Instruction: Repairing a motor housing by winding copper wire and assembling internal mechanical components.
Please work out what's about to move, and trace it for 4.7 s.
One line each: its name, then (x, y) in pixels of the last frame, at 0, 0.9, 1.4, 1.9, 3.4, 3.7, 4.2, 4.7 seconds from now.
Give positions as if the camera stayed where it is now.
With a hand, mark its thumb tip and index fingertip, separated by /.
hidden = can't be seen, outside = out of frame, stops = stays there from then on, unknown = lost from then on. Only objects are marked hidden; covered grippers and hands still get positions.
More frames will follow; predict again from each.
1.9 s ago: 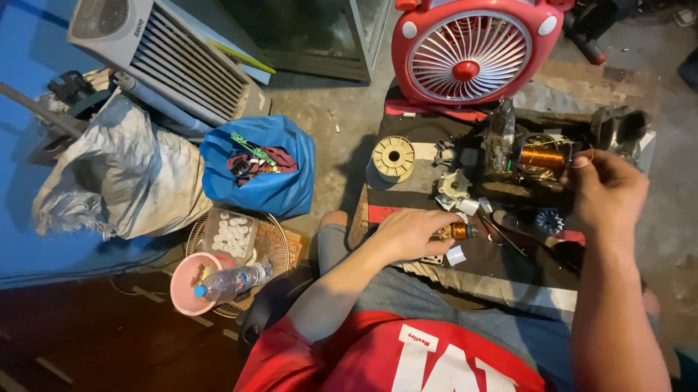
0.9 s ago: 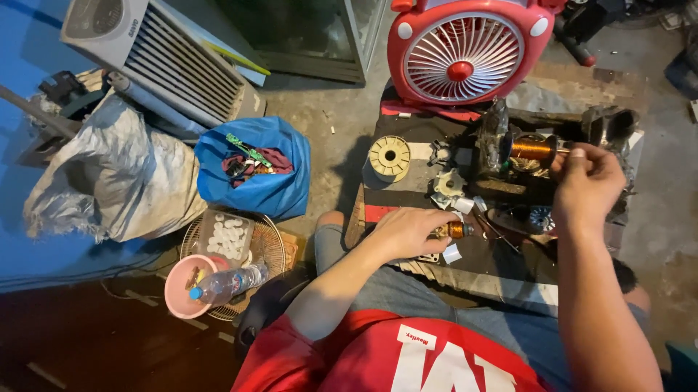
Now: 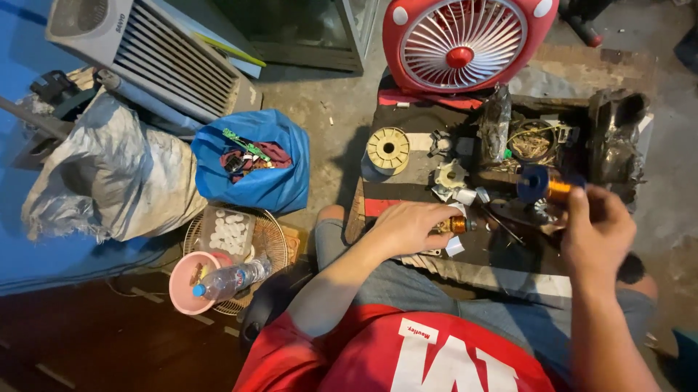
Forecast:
dark blue spool of copper wire: (552, 188) (480, 199) (476, 206) (476, 207) hidden (464, 197) (476, 203) (480, 203)
right hand: (578, 195)/(584, 193) (508, 205)/(509, 192) (520, 231)/(519, 225) (529, 255)/(537, 237) (437, 184)/(427, 188) (469, 181)/(442, 171) (485, 227)/(503, 192) (498, 211)/(493, 194)

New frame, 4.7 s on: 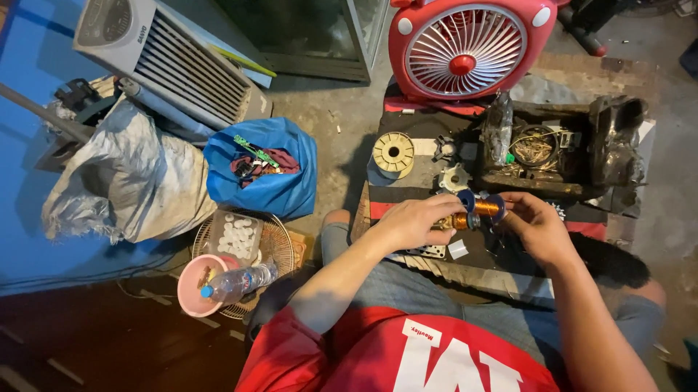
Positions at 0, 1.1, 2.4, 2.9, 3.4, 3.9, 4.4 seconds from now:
dark blue spool of copper wire: (483, 207) (484, 202) (489, 195) (510, 192) (529, 194) (532, 186) (536, 183)
motor armature with copper commutator: (455, 221) (456, 223) (458, 223) (465, 223) (455, 198) stops
thin metal rod: hidden hidden hidden (507, 193) (525, 195) (528, 186) (535, 183)
left hand: (449, 235)/(460, 209) (452, 235)/(465, 211) (454, 236)/(465, 214) (456, 237)/(472, 211) (445, 205)/(458, 184) (447, 208)/(458, 197) (452, 211)/(459, 198)
right hand: (502, 216)/(497, 199) (509, 210)/(503, 202) (521, 204)/(516, 198) (547, 203)/(539, 194) (565, 207)/(557, 199) (568, 200)/(561, 192) (574, 198)/(565, 186)

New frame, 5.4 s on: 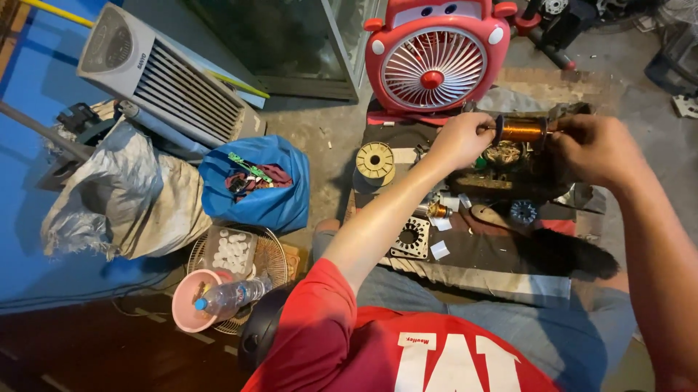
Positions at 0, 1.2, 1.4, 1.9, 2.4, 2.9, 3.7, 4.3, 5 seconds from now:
dark blue spool of copper wire: (521, 131) (530, 141) (528, 142) (526, 144) (529, 141) (532, 143) (528, 145) (526, 142) (516, 145)
thin metal rod: (521, 131) (520, 140) (519, 140) (520, 144) (522, 141) (523, 142) stops
left hand: (490, 135)/(491, 132) (480, 140)/(484, 138) (479, 139)/(484, 138) (479, 146)/(477, 140) (474, 143)/(473, 143) (476, 139)/(475, 136) (478, 139)/(477, 136) (479, 144)/(481, 144) (480, 144)/(481, 145)
right hand: (564, 142)/(560, 134) (566, 152)/(557, 140) (569, 162)/(558, 139) (560, 150)/(552, 141) (565, 151)/(559, 138) (572, 148)/(563, 141) (567, 149)/(559, 139) stops

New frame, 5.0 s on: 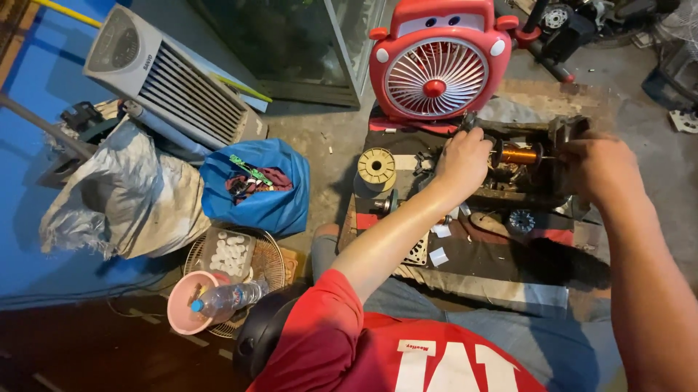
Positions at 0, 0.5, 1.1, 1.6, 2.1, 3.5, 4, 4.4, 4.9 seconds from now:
motor armature with copper commutator: (435, 218) (435, 218) (435, 218) (435, 218) (435, 218) (431, 242) (428, 245) (431, 243) (435, 241)
left hand: (483, 154)/(483, 154) (480, 154)/(482, 153) (478, 150)/(484, 144) (433, 183)/(441, 175) (423, 205)/(422, 208) (405, 242)/(421, 229) (406, 247)/(420, 232) (411, 252)/(420, 236) (419, 250)/(425, 236)
right hand: (568, 163)/(563, 152) (561, 164)/(562, 156) (564, 171)/(569, 154) (588, 186)/(596, 172) (465, 239)/(464, 230) (449, 233)/(452, 229) (448, 235)/(455, 232) (454, 231)/(457, 228) (459, 228)/(461, 225)

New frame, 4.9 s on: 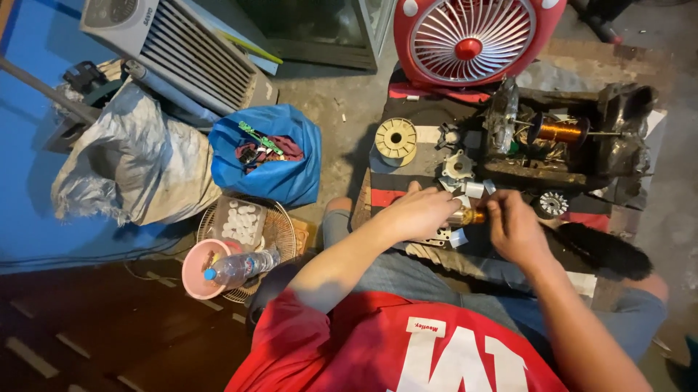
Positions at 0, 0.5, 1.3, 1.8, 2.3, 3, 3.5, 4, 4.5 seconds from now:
left hand: (443, 226)/(450, 211) (437, 235)/(447, 201) (447, 250)/(438, 208) (456, 234)/(442, 210) (456, 226)/(466, 202) stops
right hand: (490, 204)/(492, 201) (478, 212)/(481, 208) (478, 212)/(479, 206) (477, 229)/(485, 223) (479, 255)/(481, 246) (484, 234)/(490, 231) (520, 202)/(521, 195) (468, 239)/(478, 195) (470, 235)/(487, 226)

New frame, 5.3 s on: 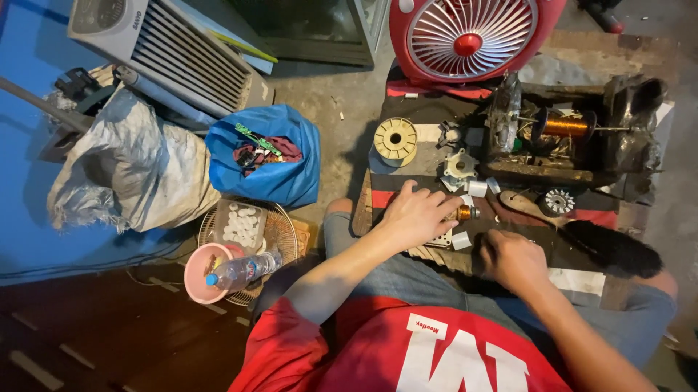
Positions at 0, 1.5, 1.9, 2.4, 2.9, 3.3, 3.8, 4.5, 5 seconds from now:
right hand: (477, 249)/(493, 247) (479, 209)/(485, 195) (473, 198)/(470, 187) (475, 247)/(477, 242) (483, 253)/(484, 255) (480, 241)/(481, 240) (475, 196)/(473, 192) (472, 239)/(473, 233) (479, 225)/(476, 212)

